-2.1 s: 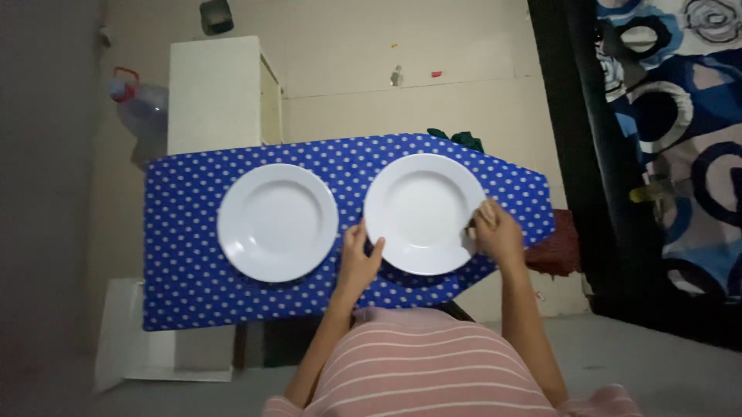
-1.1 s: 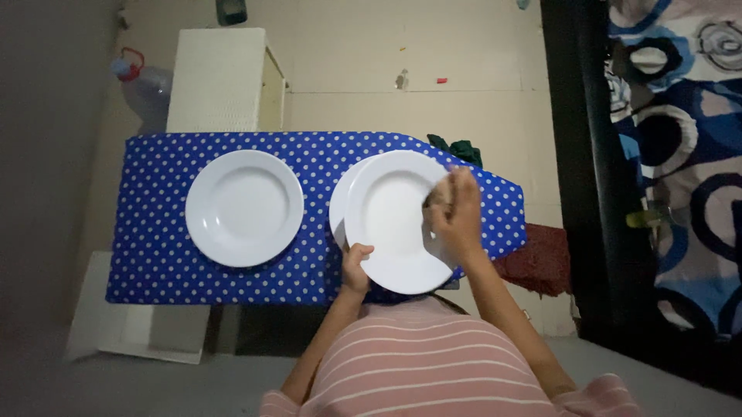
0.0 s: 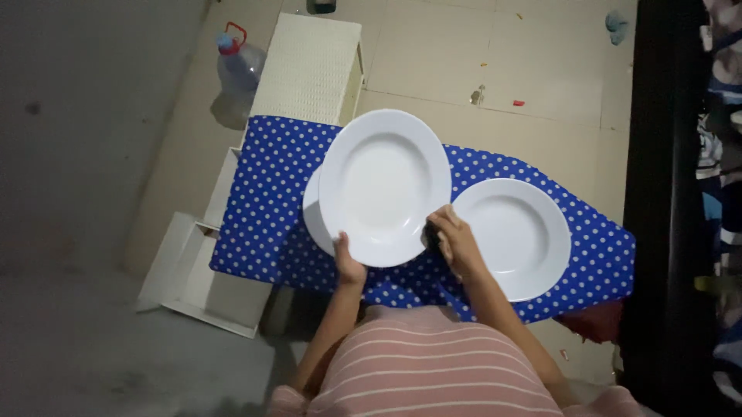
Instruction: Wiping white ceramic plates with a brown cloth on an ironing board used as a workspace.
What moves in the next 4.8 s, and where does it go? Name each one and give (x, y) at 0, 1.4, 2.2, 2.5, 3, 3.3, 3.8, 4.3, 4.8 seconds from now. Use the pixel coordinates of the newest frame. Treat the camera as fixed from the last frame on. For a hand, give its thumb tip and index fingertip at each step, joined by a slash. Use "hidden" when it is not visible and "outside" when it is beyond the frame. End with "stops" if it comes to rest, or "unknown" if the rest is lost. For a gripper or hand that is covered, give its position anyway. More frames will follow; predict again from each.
brown cloth: (437, 228) (331, 239) (432, 208) (358, 185) (422, 189) (417, 216) (425, 224) (545, 244) (583, 273)
white ceramic plate: (385, 188) (350, 210) (354, 193) (361, 205) (348, 198) (353, 215) (352, 213) (359, 208) (370, 210)
left hand: (342, 232)/(346, 214) (297, 214)/(322, 202) (302, 203)/(312, 199) (335, 220)/(333, 216) (283, 208)/(295, 197) (290, 208)/(292, 186) (311, 221)/(303, 196) (331, 217)/(295, 195) (477, 248)/(460, 217)
right hand: (434, 218)/(432, 223) (327, 255)/(327, 212) (412, 199)/(423, 200) (360, 184)/(363, 165) (408, 192)/(415, 172) (411, 224)/(403, 213) (413, 238)/(397, 228) (536, 236)/(541, 223) (557, 268)/(582, 255)

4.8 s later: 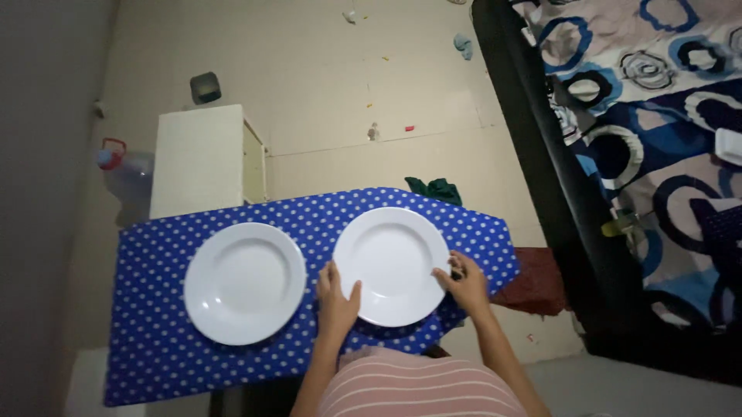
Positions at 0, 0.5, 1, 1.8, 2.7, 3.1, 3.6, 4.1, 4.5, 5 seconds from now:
brown cloth: (457, 269) (456, 264) (471, 231) (381, 228) (352, 279) (378, 226) (410, 239) (432, 235) (422, 236) (435, 234)
white ceramic plate: (391, 266) (393, 267) (392, 255) (374, 270) (396, 277) (383, 291) (357, 276) (379, 280) (364, 271) (380, 283)
left hand: (359, 283)/(333, 260) (352, 272)/(327, 265) (363, 295)/(348, 269) (352, 314)/(336, 288) (349, 300)/(348, 283) (343, 316)/(335, 294) (314, 315)/(298, 292) (313, 305)/(316, 279) (306, 287)/(306, 278) (326, 288)/(326, 270)
right hand: (434, 273)/(452, 252) (439, 269)/(447, 246) (453, 234)/(468, 214) (375, 239)/(372, 201) (370, 314)/(347, 281) (369, 247)/(366, 215) (394, 249)/(396, 243) (416, 244)/(418, 238) (403, 247)/(403, 239) (421, 244)/(422, 236)

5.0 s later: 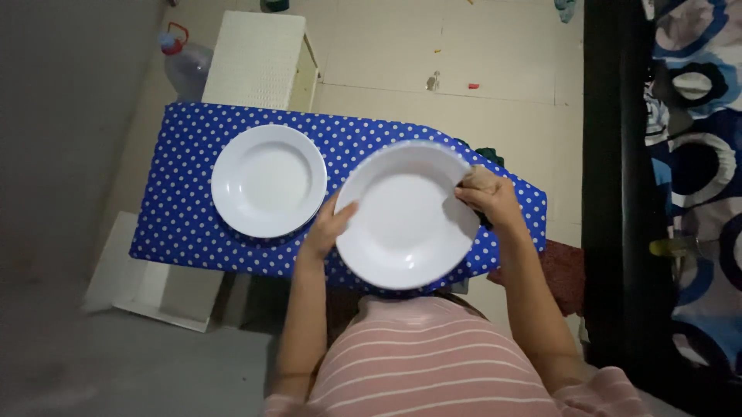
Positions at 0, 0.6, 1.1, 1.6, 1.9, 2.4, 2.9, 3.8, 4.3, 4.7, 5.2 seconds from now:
brown cloth: (479, 185) (468, 196) (478, 193) (477, 199) (477, 193) (484, 189) (382, 214) (425, 167) (346, 183) (327, 182) (367, 182)
white ceramic plate: (407, 215) (405, 168) (409, 177) (408, 224) (403, 197) (407, 194) (416, 207) (387, 202) (297, 202) (291, 199) (286, 187)
left hand: (352, 205)/(357, 190) (378, 217)/(365, 204) (360, 203)/(363, 191) (353, 193)/(361, 183) (353, 195)/(352, 185) (355, 203)/(366, 191) (369, 216)/(375, 207) (330, 222)/(343, 210) (254, 212)/(237, 196) (254, 218)/(223, 192) (248, 203)/(208, 178)
right hand: (461, 191)/(464, 184) (452, 188)/(455, 186) (457, 190)/(458, 188) (462, 204)/(462, 197) (454, 193)/(457, 197) (471, 194)/(494, 171) (383, 228)/(374, 199) (425, 177)/(429, 137) (337, 185)/(346, 162) (319, 185)/(328, 162) (353, 181)/(368, 166)

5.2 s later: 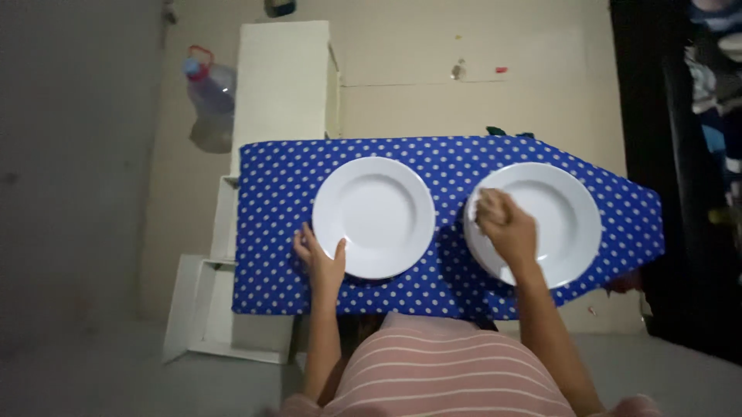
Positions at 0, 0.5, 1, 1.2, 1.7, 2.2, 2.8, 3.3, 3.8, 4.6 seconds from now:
brown cloth: (490, 208) (598, 231) (601, 235) (605, 240) (598, 211) (544, 194) (582, 207) (572, 222) (604, 217) (597, 223)
white ceramic plate: (533, 225) (533, 225) (545, 224) (558, 231) (597, 246) (567, 247) (611, 250) (539, 213) (565, 256) (554, 251)
left hand: (347, 242)/(304, 223) (463, 245)/(445, 219) (485, 237)/(468, 226) (506, 238)/(477, 221) (529, 249)/(517, 233) (500, 250)/(501, 236) (537, 248)/(535, 230) (501, 260)/(489, 237) (492, 255)/(483, 228) (488, 255)/(478, 237)
right hand: (475, 210)/(486, 191) (587, 230)/(605, 216) (597, 235)/(594, 221) (605, 236)/(589, 235) (575, 239)/(592, 198) (529, 227)/(533, 180) (565, 214)/(577, 174) (562, 216)/(553, 211) (592, 210)/(586, 202) (589, 208)/(575, 203)

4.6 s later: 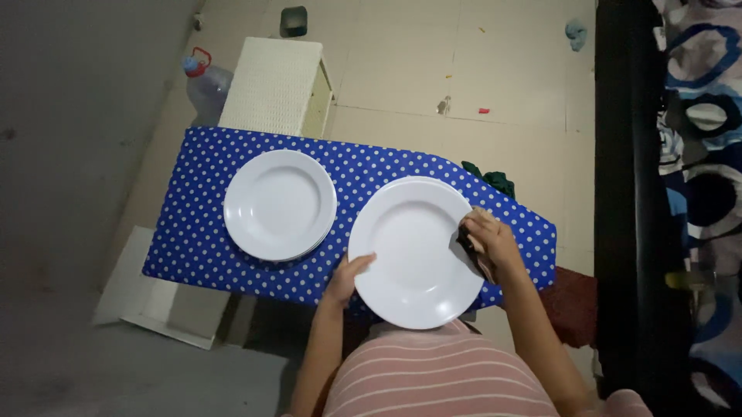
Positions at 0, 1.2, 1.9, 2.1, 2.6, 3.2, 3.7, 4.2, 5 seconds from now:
brown cloth: (475, 240) (449, 252) (417, 241) (393, 240) (423, 236) (440, 201) (454, 258) (450, 263) (313, 237)
white ceramic plate: (417, 255) (396, 220) (403, 228) (426, 249) (378, 220) (427, 244) (408, 212) (385, 249) (364, 244)
left hand: (365, 252)/(368, 236) (354, 247)/(362, 236) (366, 259)/(372, 243) (384, 267)/(389, 262) (355, 255)/(355, 236) (380, 250)/(388, 235) (369, 246)/(373, 230) (333, 236)/(355, 234) (329, 280)/(333, 265)
right hand: (467, 224)/(462, 219) (444, 235)/(439, 230) (417, 253)/(427, 213) (392, 265)/(380, 227) (422, 236)/(429, 204) (431, 210)/(444, 168) (451, 242)/(461, 224) (446, 247)/(450, 240) (314, 243)/(299, 211)

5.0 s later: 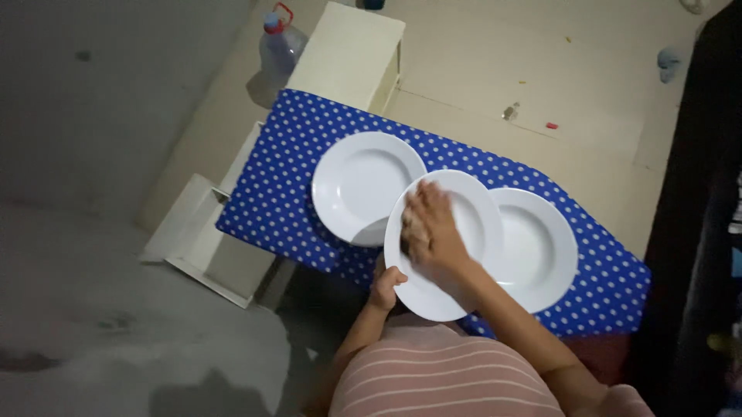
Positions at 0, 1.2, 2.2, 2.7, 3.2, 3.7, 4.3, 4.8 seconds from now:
brown cloth: (414, 229) (496, 239) (472, 261) (544, 250) (514, 243) (516, 282) (495, 257) (427, 241)
white ceramic plate: (443, 244) (466, 241) (493, 242) (509, 242) (530, 270) (505, 231) (456, 240) (446, 245)
left hand: (400, 271)/(405, 257) (415, 258)/(431, 222) (450, 270)/(458, 246) (475, 285)/(482, 255) (479, 297)/(485, 269) (485, 291)/(481, 244) (401, 231)/(414, 219) (401, 248)/(414, 243)
right hand: (412, 235)/(407, 200) (493, 244)/(515, 213) (472, 270)/(471, 236) (542, 246)/(560, 213) (510, 245)/(513, 208) (526, 266)/(520, 262) (500, 250)/(533, 221) (443, 234)/(476, 212)

